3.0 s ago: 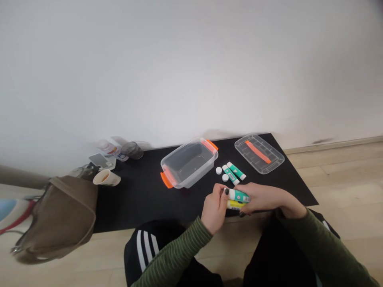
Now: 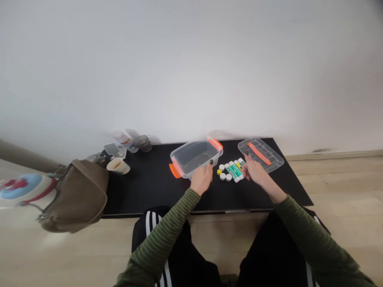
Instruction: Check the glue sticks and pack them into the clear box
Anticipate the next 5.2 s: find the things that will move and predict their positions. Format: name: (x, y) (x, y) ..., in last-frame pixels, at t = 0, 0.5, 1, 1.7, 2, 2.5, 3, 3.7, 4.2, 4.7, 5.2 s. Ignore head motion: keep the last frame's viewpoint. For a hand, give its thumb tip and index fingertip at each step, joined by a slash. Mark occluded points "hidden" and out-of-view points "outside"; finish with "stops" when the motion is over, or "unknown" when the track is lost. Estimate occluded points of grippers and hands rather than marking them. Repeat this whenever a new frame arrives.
green and white glue stick: (242, 163) (242, 164) (244, 164) (246, 163) (244, 163) (230, 175) (230, 174) (228, 173) (227, 173) (223, 170) (211, 172)
white glue stick cap: (223, 176) (223, 176) (224, 175) (222, 174) (220, 170) (217, 169) (219, 173) (218, 173) (218, 174) (217, 172) (211, 169)
left hand: (210, 163)/(211, 182) (216, 175)/(223, 170) (219, 182)/(226, 175) (221, 179)/(224, 174) (221, 174)/(218, 168) (218, 172)/(218, 170) (221, 177)/(219, 171) (221, 178)/(220, 173) (221, 180)/(221, 174) (224, 180)/(223, 174) (215, 177)/(212, 176)
right hand: (245, 156)/(245, 177) (246, 167)/(244, 166) (247, 169)/(246, 166) (249, 169)/(251, 166) (248, 168)/(244, 165) (236, 183)/(232, 176) (236, 183)/(231, 177) (235, 186)/(231, 179) (232, 187)/(228, 183) (227, 183)/(223, 183) (241, 174)/(238, 174)

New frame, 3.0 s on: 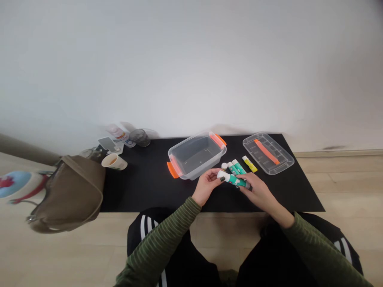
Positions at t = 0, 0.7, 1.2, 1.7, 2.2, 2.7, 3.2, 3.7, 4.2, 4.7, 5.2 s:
green and white glue stick: (235, 181) (234, 183) (233, 186) (229, 184) (214, 180) (210, 175) (208, 167) stops
green and white glue stick: (239, 167) (239, 167) (239, 167) (239, 167) (239, 167) (239, 167) (239, 167) (240, 167) (241, 167) (232, 177) (232, 178)
white glue stick cap: (221, 175) (221, 176) (221, 177) (219, 174) (212, 169) (209, 166) stops
white glue stick cap: (232, 177) (232, 177) (232, 177) (232, 177) (232, 177) (232, 177) (232, 177) (233, 181) (223, 168) (217, 167) (219, 171)
left hand: (224, 179)/(222, 172) (224, 181)/(223, 174) (224, 183)/(223, 175) (227, 183)/(226, 174) (216, 176)/(214, 174) (213, 172)/(207, 168) (228, 180)/(228, 174) (233, 186)/(233, 180) (225, 171)/(223, 164) (217, 168)/(217, 166) (221, 173)/(220, 167)
right hand: (241, 186)/(235, 178) (239, 189)/(234, 180) (235, 191)/(231, 185) (231, 185)/(225, 184) (245, 174)/(242, 174) (244, 171)/(243, 170) (242, 172)/(243, 170) (243, 173)/(245, 172) (244, 173)/(244, 168) (235, 184)/(233, 176) (236, 183)/(232, 175)

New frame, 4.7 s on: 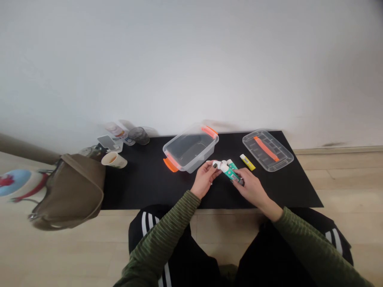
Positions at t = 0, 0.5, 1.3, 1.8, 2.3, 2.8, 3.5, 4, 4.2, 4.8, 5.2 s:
green and white glue stick: (231, 174) (231, 175) (230, 177) (221, 182) (213, 176) (218, 185) stops
green and white glue stick: (233, 167) (233, 167) (233, 167) (233, 167) (233, 167) (232, 166) (236, 167) (236, 171) (234, 173) (237, 175) (238, 176)
white glue stick cap: (216, 164) (219, 168) (219, 171) (218, 171) (214, 167) hidden hidden hidden hidden hidden hidden
left hand: (217, 166)/(217, 163) (221, 170)/(219, 165) (222, 174)/(221, 168) (218, 171)/(217, 165) (214, 178)/(216, 171) (222, 171)/(224, 165) (227, 167)/(230, 160) (221, 160)/(222, 158) (221, 162)/(221, 161) (224, 167)/(223, 162) (224, 169)/(224, 164)
right hand: (235, 181)/(232, 173) (236, 180)/(232, 172) (234, 183)/(231, 176) (223, 187)/(222, 184) (217, 180)/(218, 179) (232, 171)/(229, 169) (236, 173)/(237, 171) (236, 176)/(234, 171) (235, 179)/(232, 172) (238, 179)/(235, 172) (239, 180)/(236, 172)

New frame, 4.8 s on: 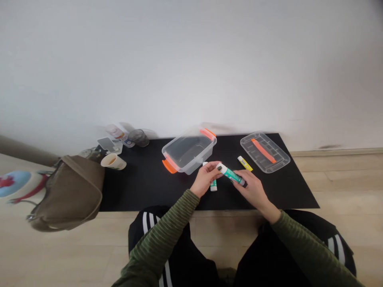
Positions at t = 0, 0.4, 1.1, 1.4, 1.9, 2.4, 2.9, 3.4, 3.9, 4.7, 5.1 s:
yellow glue stick: (245, 163) (245, 163) (245, 163) (245, 163) (245, 163) (245, 163) (242, 162) (240, 163) (229, 171) (228, 174) (228, 175)
white glue stick cap: (220, 167) (221, 169) (221, 170) (223, 172) (229, 168) (224, 167) stops
left hand: (221, 168)/(221, 164) (221, 170)/(222, 165) (223, 173)/(223, 166) (225, 174)/(226, 167) (221, 175)/(225, 169) (220, 173)/(223, 171) (219, 175)/(222, 171) (219, 173)/(220, 168) (215, 166)/(216, 165) (220, 172)/(221, 166) (220, 174)/(221, 168)
right hand: (236, 181)/(233, 173) (237, 181)/(233, 173) (235, 183)/(232, 176) (232, 187)/(229, 182) (235, 181)/(236, 181) (230, 178)/(232, 178) (242, 166)/(241, 162) (243, 167)/(242, 165) (232, 177)/(229, 169) (233, 178)/(229, 172) (233, 180)/(228, 173)

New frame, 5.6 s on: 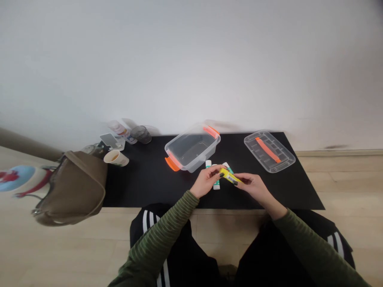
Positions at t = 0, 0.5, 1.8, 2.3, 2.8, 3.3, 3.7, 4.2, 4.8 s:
yellow glue stick: (230, 177) (233, 185) (180, 162) (179, 166) stops
green and white glue stick: (229, 168) (229, 168) (229, 168) (229, 168) (230, 171) (214, 150) (184, 153) (186, 161) (186, 163)
white glue stick cap: (226, 165) (226, 165) (226, 165) (226, 165) (225, 165) (210, 141) (179, 150) (183, 158) (181, 158)
yellow glue stick cap: (223, 171) (224, 176) hidden (177, 163) stops
left hand: (224, 175)/(228, 169) (224, 178)/(230, 173) (174, 154)/(168, 145) stops
right hand: (234, 184)/(232, 177) (237, 187)/(232, 185) (184, 164)/(185, 162) (222, 158)/(218, 155) (230, 175)/(232, 172) (215, 156)/(217, 150) (186, 157)/(191, 155) (192, 168)/(191, 162) (199, 153)/(196, 150)

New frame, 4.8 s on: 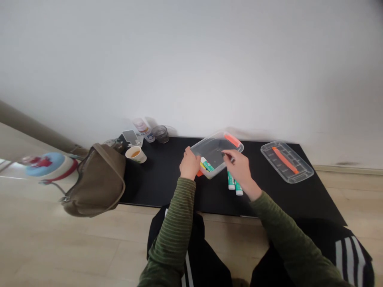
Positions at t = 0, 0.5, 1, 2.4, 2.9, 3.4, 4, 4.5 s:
clear plastic box with orange latches: (215, 154) (216, 153) (216, 154) (216, 153) (216, 153) (216, 153) (220, 156) (230, 166)
yellow glue stick: (203, 167) (203, 167) (203, 167) (203, 167) (203, 167) (203, 167) (206, 170) (215, 176)
green and white glue stick: (231, 180) (231, 180) (231, 180) (231, 180) (231, 180) (232, 176) (250, 176) (244, 163)
green and white glue stick: (239, 187) (238, 182) (240, 181) (211, 162) (211, 161) (211, 161) (214, 164) (226, 172)
green and white glue stick: (207, 165) (207, 165) (207, 165) (207, 165) (207, 165) (207, 165) (210, 166) (221, 174)
white glue stick cap: (230, 167) (230, 167) (230, 167) hidden hidden (230, 168) (250, 165) (237, 155)
white glue stick cap: hidden (236, 172) (238, 172) (206, 156) (207, 156) (207, 156) (210, 158) (224, 165)
white glue stick cap: (203, 159) (203, 159) (203, 159) (203, 159) (203, 159) (203, 159) (205, 160) (218, 167)
yellow glue stick cap: (201, 164) (201, 164) (201, 164) hidden hidden hidden (203, 166) (213, 170)
left hand: (196, 157)/(190, 148) (196, 157)/(190, 148) (196, 157)/(190, 148) (196, 157)/(190, 148) (196, 156)/(190, 148) (196, 157)/(190, 148) (199, 158)/(193, 147) (210, 163)/(209, 150)
right hand: (226, 156)/(221, 153) (239, 181)/(240, 176) (239, 183)/(242, 183) (219, 165)/(216, 162) (220, 152)/(214, 149) (229, 178)/(233, 172) (248, 176)/(250, 173) (242, 166)/(243, 162)

